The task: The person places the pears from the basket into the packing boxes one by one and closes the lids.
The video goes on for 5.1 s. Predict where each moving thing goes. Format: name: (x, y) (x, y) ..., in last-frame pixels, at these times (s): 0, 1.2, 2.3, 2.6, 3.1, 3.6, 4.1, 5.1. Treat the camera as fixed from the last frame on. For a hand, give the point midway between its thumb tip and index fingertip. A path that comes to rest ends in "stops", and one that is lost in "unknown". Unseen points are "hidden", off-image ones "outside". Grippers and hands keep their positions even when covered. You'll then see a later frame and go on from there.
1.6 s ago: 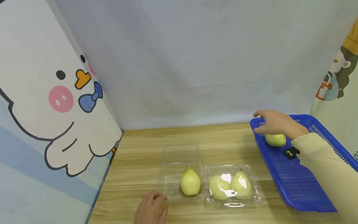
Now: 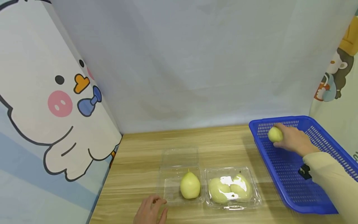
yellow-green pear: (276, 134) (198, 145) (168, 186) (168, 187) (170, 190) stops
right hand: (267, 133) (193, 144) (167, 180) (167, 179) (169, 175) (169, 168) (174, 147) (182, 142)

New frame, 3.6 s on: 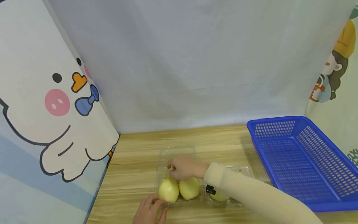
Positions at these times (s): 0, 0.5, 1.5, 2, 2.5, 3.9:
clear plastic clamshell box: (178, 175) (178, 175) (179, 174) (177, 172) (177, 183) (179, 183)
left hand: (166, 201) (166, 202) (165, 203) (165, 202) (157, 193) (159, 200)
right hand: (167, 167) (173, 147) (181, 142) (181, 139) (184, 170) (197, 188)

